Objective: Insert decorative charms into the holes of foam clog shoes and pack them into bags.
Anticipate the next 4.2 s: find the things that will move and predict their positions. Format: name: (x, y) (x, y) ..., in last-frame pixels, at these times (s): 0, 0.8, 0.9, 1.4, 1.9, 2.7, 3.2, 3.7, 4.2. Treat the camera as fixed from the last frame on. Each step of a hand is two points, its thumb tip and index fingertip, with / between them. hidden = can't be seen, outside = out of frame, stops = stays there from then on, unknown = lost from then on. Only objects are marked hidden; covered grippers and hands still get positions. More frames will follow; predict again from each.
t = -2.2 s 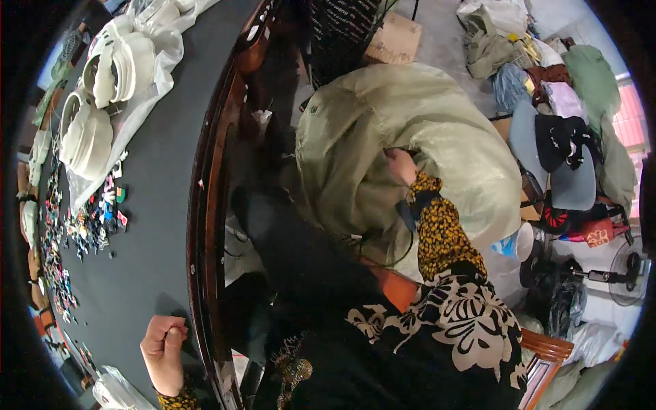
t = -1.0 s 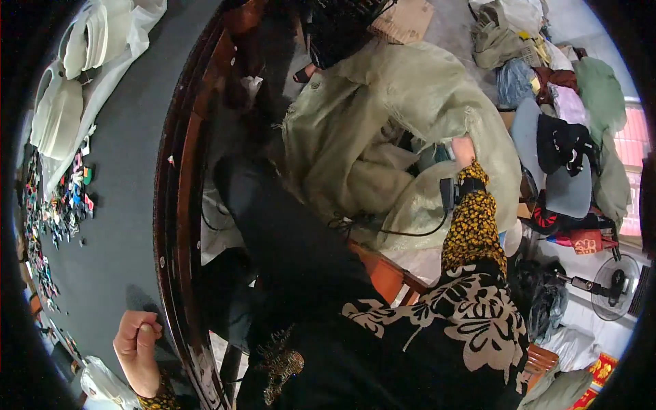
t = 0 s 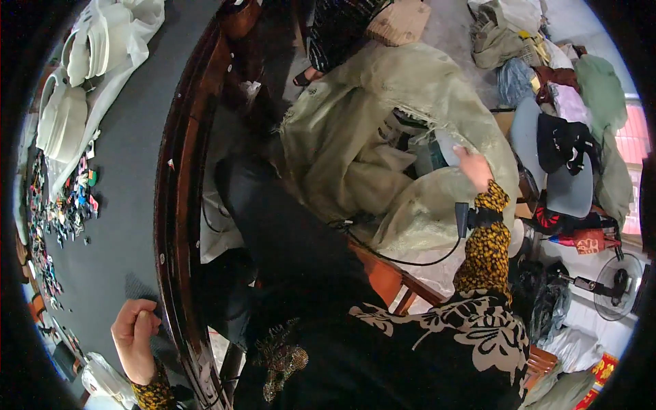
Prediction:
clear plastic shoe bag with barcode: (449, 147) (430, 158) (401, 172) (364, 259) hidden (68, 321) (66, 314) (65, 329) (66, 316)
white clog with pink butterfly charm: hidden hidden hidden (253, 326) hidden (72, 337) (72, 332) (71, 342) (73, 332)
white clog with red bow and flower charms: hidden hidden hidden (547, 3) hidden (45, 300) (44, 293) (45, 309) (44, 295)
left hand: (142, 311)/(150, 309) (149, 324)/(157, 315) (152, 331)/(156, 318) (230, 399)/(135, 326) unknown
right hand: (456, 149)/(463, 160) (557, 107)/(539, 93) (574, 107)/(553, 85) unknown

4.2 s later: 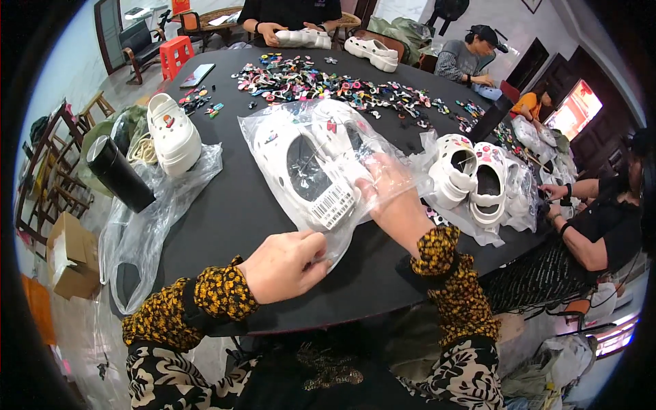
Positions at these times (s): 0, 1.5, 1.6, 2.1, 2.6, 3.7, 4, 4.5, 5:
clear plastic shoe bag with barcode: (323, 169) (335, 193) (341, 204) (349, 238) (354, 241) (390, 227) (373, 223) (358, 216) (339, 217)
white clog with pink butterfly charm: (297, 167) (318, 187) (324, 203) (335, 260) (339, 261) (394, 296) (394, 278) (407, 250) (411, 245)
white clog with red bow and flower charms: (348, 141) (354, 154) (359, 165) (348, 194) (355, 194) (407, 214) (411, 203) (434, 181) (435, 185)
left hand: (322, 263)/(314, 254) (300, 228)/(294, 223) (279, 199)/(274, 194) (277, 183)/(269, 183) (286, 182)/(284, 188) (301, 145)/(306, 144) (271, 131)/(275, 141) (256, 122)/(260, 132) (277, 149)/(266, 129)
right hand: (360, 186)/(363, 166) (379, 187)/(381, 177) (391, 200)/(391, 189) (408, 243)/(406, 229) (413, 238)/(409, 230) (455, 248)/(455, 238) (466, 246)/(464, 230) (484, 238)/(483, 224) (480, 226)/(475, 214)

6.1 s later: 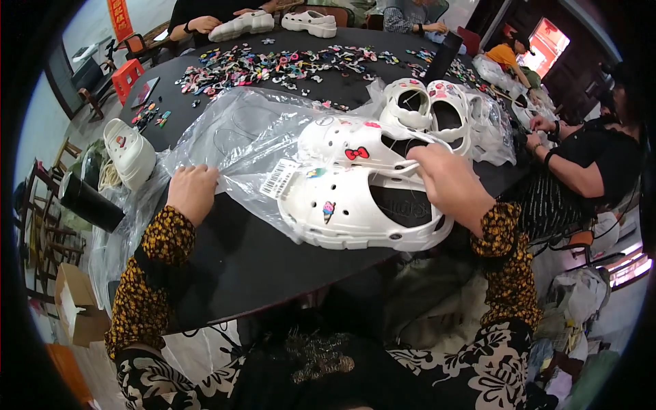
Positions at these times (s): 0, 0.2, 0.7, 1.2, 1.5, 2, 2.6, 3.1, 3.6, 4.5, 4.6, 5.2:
clear plastic shoe bag with barcode: (251, 149) (242, 146) (228, 109) (245, 96) (245, 96) (245, 96) (245, 96) (265, 98) (255, 105) (256, 99) (255, 95) (270, 64)
white clog with pink butterfly charm: (359, 210) (366, 226) (343, 167) (302, 172) (277, 178) (243, 189) (218, 197) stops
white clog with red bow and flower charms: (369, 147) (370, 153) (360, 87) (321, 121) (311, 133) (314, 164) (285, 205) stops
pair of white clogs with pink charms: (428, 110) (428, 110) (428, 110) (428, 110) (428, 110) (428, 110) (428, 110) (428, 110) (435, 109) (448, 99) (450, 98) (542, 164)
left hand: (209, 184)/(209, 182) (187, 163)/(187, 164) (193, 123)/(192, 110) (219, 157)/(218, 150) (233, 184)/(228, 170) (221, 197)/(223, 159) (151, 180)/(163, 160) (256, 136)/(255, 119) (264, 159)/(262, 150) (252, 122)/(249, 124) (250, 114)/(247, 116) (325, 10)/(323, 14)
right hand: (426, 169)/(416, 159) (439, 173)/(426, 162) (443, 144)/(432, 127) (369, 153)/(356, 139) (330, 172)/(321, 158) (280, 222)/(268, 196) (359, 132)/(350, 118) (454, 124)/(453, 113) (440, 134)/(439, 125) (487, 87)/(475, 95) (495, 88)/(481, 96) (587, 172)/(570, 160)

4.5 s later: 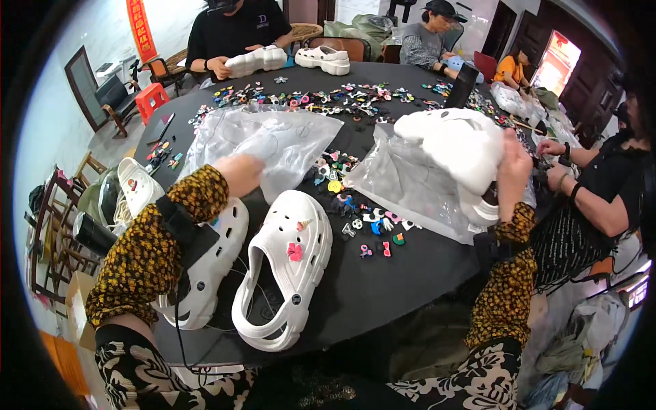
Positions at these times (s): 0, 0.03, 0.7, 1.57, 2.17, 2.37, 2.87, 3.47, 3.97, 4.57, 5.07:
clear plastic shoe bag with barcode: (264, 146) (263, 142) (275, 110) (441, 156) (390, 154) stops
white clog with pink butterfly charm: (208, 266) (208, 266) (208, 266) (208, 266) (208, 266) (208, 266) (208, 266) (193, 259) (190, 253) (202, 255) (210, 240)
pair of white clogs with pink charms: (459, 154) (461, 153) (563, 227) (586, 239) (457, 168) (438, 171) stops
left hand: (257, 173)/(255, 174) (254, 166)/(252, 167) (320, 54)/(321, 57) (465, 220)/(464, 215) (321, 268)/(335, 246) (212, 252)/(213, 239) (224, 283)/(212, 257) (214, 287)/(193, 273) (214, 295)/(196, 278) (252, 300)/(218, 267) (238, 275)/(228, 265)
right hand: (505, 131)/(493, 139) (514, 132)/(500, 139) (611, 225)/(593, 209) (626, 253)/(612, 233) (472, 159)/(476, 170) (463, 161)/(465, 170) (389, 195)/(388, 192) (304, 221)/(305, 209) (341, 355)/(326, 321) (449, 387)/(434, 391) outside

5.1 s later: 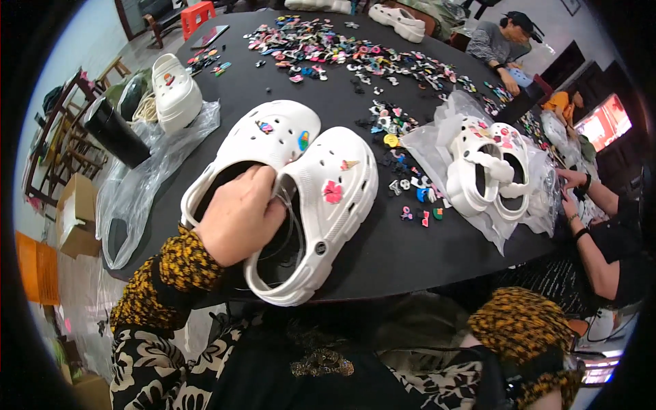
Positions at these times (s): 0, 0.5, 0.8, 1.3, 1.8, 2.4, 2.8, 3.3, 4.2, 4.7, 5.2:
white clog with pink butterfly charm: (254, 154) (284, 128) (291, 125) (286, 129) stops
white clog with red bow and flower charms: (318, 210) (284, 205) (280, 202) (275, 204) (280, 204) (280, 206) (271, 206) (266, 210) (261, 216) stops
small purple and pink charm: (407, 213) (407, 213) (407, 213) (407, 213) (407, 213) (407, 213) (407, 213) (383, 211) (309, 205) (311, 200) (320, 191)
left hand: (274, 201)/(267, 187) (241, 164)/(258, 152) (232, 151)/(249, 127) (266, 162)/(258, 182) (261, 175)/(265, 186) (248, 193)/(250, 201) (243, 203)/(250, 203) (257, 207)/(265, 211) (259, 192)/(261, 212) (260, 193)/(264, 210) (263, 189)/(268, 206)
right hand: outside outside (496, 337)/(466, 338) (417, 277)/(411, 281) (406, 253)/(402, 255) (431, 234)/(432, 231) (409, 220)/(417, 212) (417, 223)/(419, 213) (328, 218)/(322, 201) (331, 206)/(325, 196) (336, 195)/(334, 187)

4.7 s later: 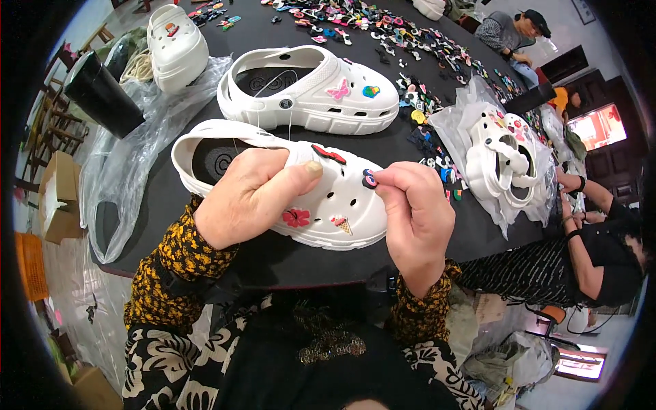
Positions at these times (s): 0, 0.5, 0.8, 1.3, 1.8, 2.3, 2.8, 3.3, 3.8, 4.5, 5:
white clog with pink butterfly charm: (310, 92) (310, 92) (310, 92) (310, 92) (310, 92) (310, 92) (310, 92) (310, 92) (310, 92) (317, 101) (329, 89)
white clog with red bow and flower charms: (297, 190) (297, 189) (299, 190) (297, 189) (298, 189) (296, 191) (305, 189) (309, 185) (316, 182) stops
small purple and pink charm: (370, 179) (375, 169) (373, 174) (367, 175) (362, 181) (352, 179) (376, 164) stops
left hand: (312, 167)/(306, 186) (315, 162)/(310, 182) (316, 160)/(312, 180) (317, 165)/(315, 176) (318, 172)/(310, 186) (320, 179)/(322, 188) (311, 165)/(305, 179) (305, 157)/(299, 154) (277, 68)/(278, 59) (323, 82)/(313, 89) (321, 76)/(326, 84)
right hand: (383, 185)/(383, 174) (386, 173)/(386, 164) (384, 176)/(385, 167) (380, 183)/(377, 171) (379, 214)/(369, 181) (371, 212)/(356, 183) (403, 194)/(396, 170) (443, 187)/(441, 166) (538, 185)/(538, 166) (544, 130)/(537, 109) (417, 131)/(416, 126)

